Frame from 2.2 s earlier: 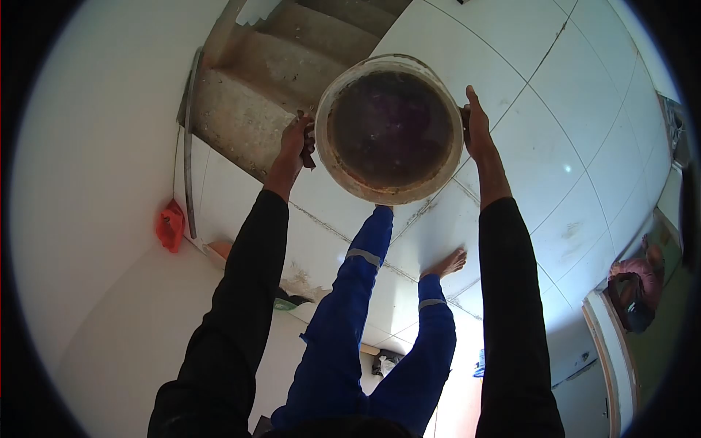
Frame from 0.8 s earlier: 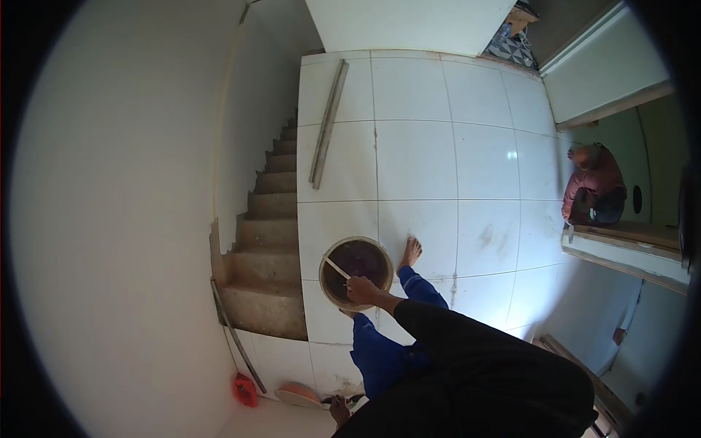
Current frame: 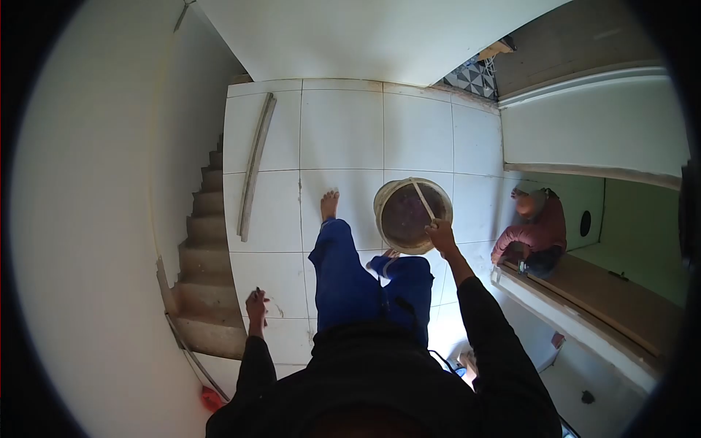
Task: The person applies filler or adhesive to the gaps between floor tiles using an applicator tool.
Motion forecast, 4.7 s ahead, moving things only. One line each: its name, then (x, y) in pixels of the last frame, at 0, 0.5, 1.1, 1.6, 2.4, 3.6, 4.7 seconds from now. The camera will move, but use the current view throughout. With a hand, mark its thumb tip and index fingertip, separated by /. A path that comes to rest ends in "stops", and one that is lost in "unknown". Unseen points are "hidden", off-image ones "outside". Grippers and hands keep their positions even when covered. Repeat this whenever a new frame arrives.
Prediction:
dirty white plastic bucket: (413, 216) (432, 150) (435, 132) (431, 127) (431, 127) hidden hidden
small brown-handled hand tool: (261, 304) (402, 335) (478, 309) hidden hidden (343, 301) (344, 300)
thin metal nail: hidden hidden hidden hidden hidden (307, 303) (304, 267)
left hand: (262, 290)/(264, 294) (398, 326)/(401, 331) (480, 298)/(484, 306) (440, 279)/(437, 280) (388, 264)/(400, 262) (337, 304)/(339, 304) (336, 303)/(338, 304)
right hand: (426, 228)/(432, 233) (455, 140)/(459, 144) (458, 113)/(459, 119) (474, 134)/(474, 136) (308, 207)/(309, 205) (306, 303)/(305, 302) (304, 267)/(303, 266)

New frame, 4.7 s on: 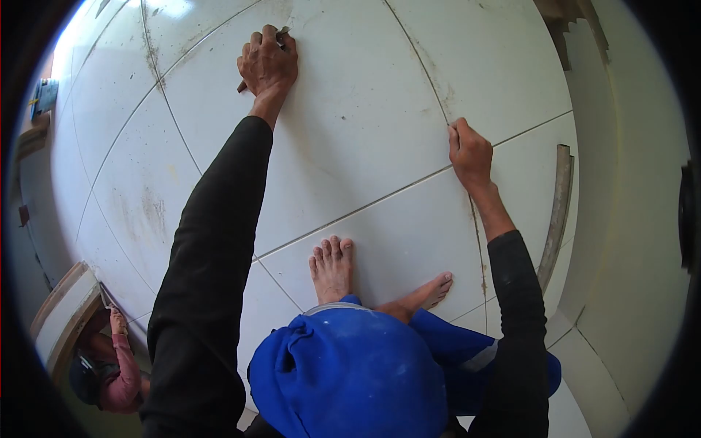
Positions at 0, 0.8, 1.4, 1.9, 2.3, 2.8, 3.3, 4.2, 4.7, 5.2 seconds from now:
thin metal nail: (450, 125) (449, 128) (454, 138) hidden hidden hidden hidden (467, 162) stops
right hand: (452, 126)/(458, 130) (450, 129)/(455, 131) (455, 139)/(460, 140) (528, 133)/(529, 137) (465, 163)/(467, 160) (433, 181)/(434, 181) (430, 185)/(432, 188) (473, 154)/(474, 154) (465, 158)/(469, 165) (466, 150)/(473, 159)

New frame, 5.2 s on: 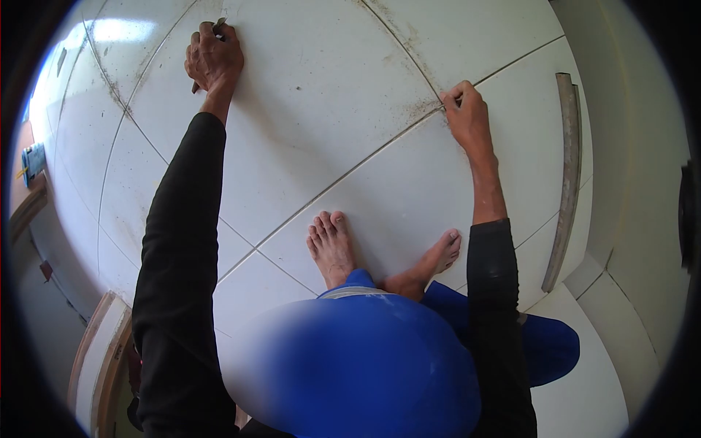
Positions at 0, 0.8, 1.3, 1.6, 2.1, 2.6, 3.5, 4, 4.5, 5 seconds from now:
thin metal nail: (450, 104) (470, 93) (448, 101) (452, 124) (445, 108) (441, 112) (444, 108) hidden hidden hidden
right hand: (447, 91)/(456, 99) (455, 89)/(462, 94) (436, 104)/(448, 102) (442, 117)/(435, 128) (441, 114)/(444, 126) (435, 118)/(440, 128) (436, 116)/(440, 127) (429, 121)/(434, 133) stops

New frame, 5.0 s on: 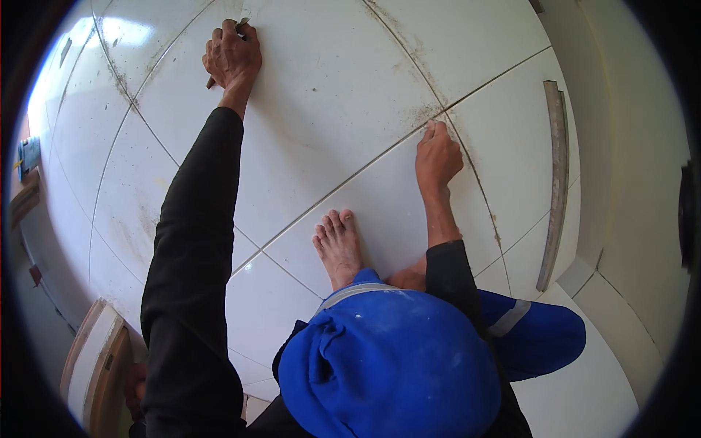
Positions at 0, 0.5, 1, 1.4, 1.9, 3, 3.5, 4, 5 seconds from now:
thin metal nail: hidden hidden (458, 116) (466, 106) (451, 106) (474, 105) (482, 107) (475, 108) (448, 111)
right hand: (433, 122)/(436, 134) (434, 120)/(438, 132) (461, 108)/(460, 103) (466, 104)/(465, 95) (462, 105)/(461, 100) (463, 102)/(466, 97) (464, 103)/(470, 98) (466, 104)/(470, 98) (458, 104)/(451, 106)

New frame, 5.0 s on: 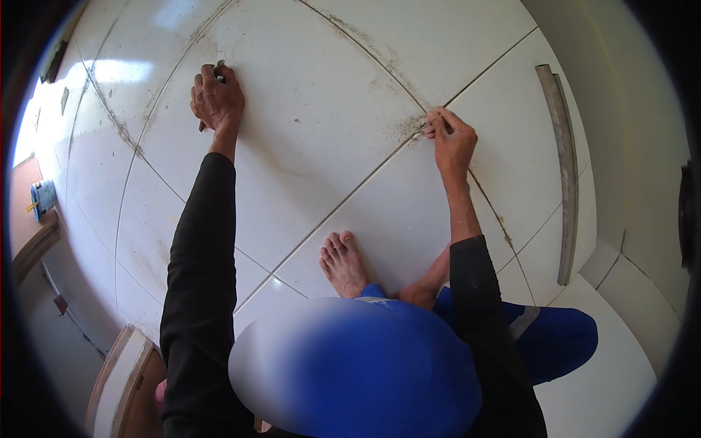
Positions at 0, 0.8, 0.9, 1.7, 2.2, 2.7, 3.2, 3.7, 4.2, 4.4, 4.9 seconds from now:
thin metal nail: (432, 120) (455, 108) (431, 119) (450, 109) (459, 111) (454, 116) (445, 114) (429, 118) (436, 114) stops
right hand: (440, 111)/(434, 115) (454, 99)/(448, 101) (445, 101)/(439, 105) (452, 99)/(446, 99) (450, 102)/(444, 99) (453, 108)/(447, 106) (453, 106)/(450, 102) (439, 109)/(436, 104) (441, 104)/(438, 99) (454, 103)/(453, 98) (442, 105)/(440, 100)

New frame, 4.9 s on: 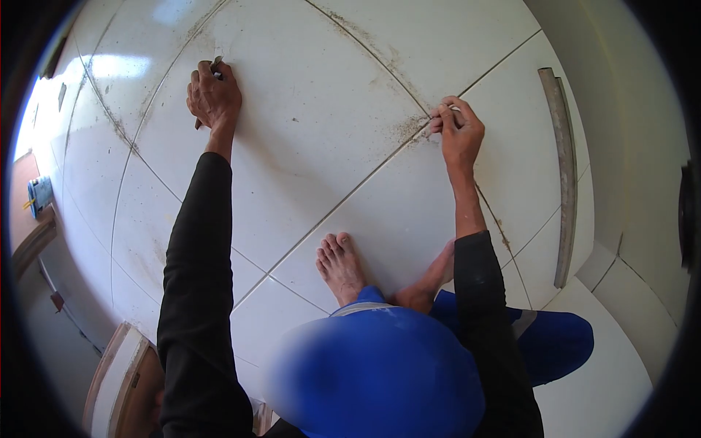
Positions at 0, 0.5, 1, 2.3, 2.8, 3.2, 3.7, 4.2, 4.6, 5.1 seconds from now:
thin metal nail: (441, 114) (457, 102) (439, 115) (454, 118) (440, 121) (447, 117) (452, 118) (456, 113) (445, 114) (452, 120)

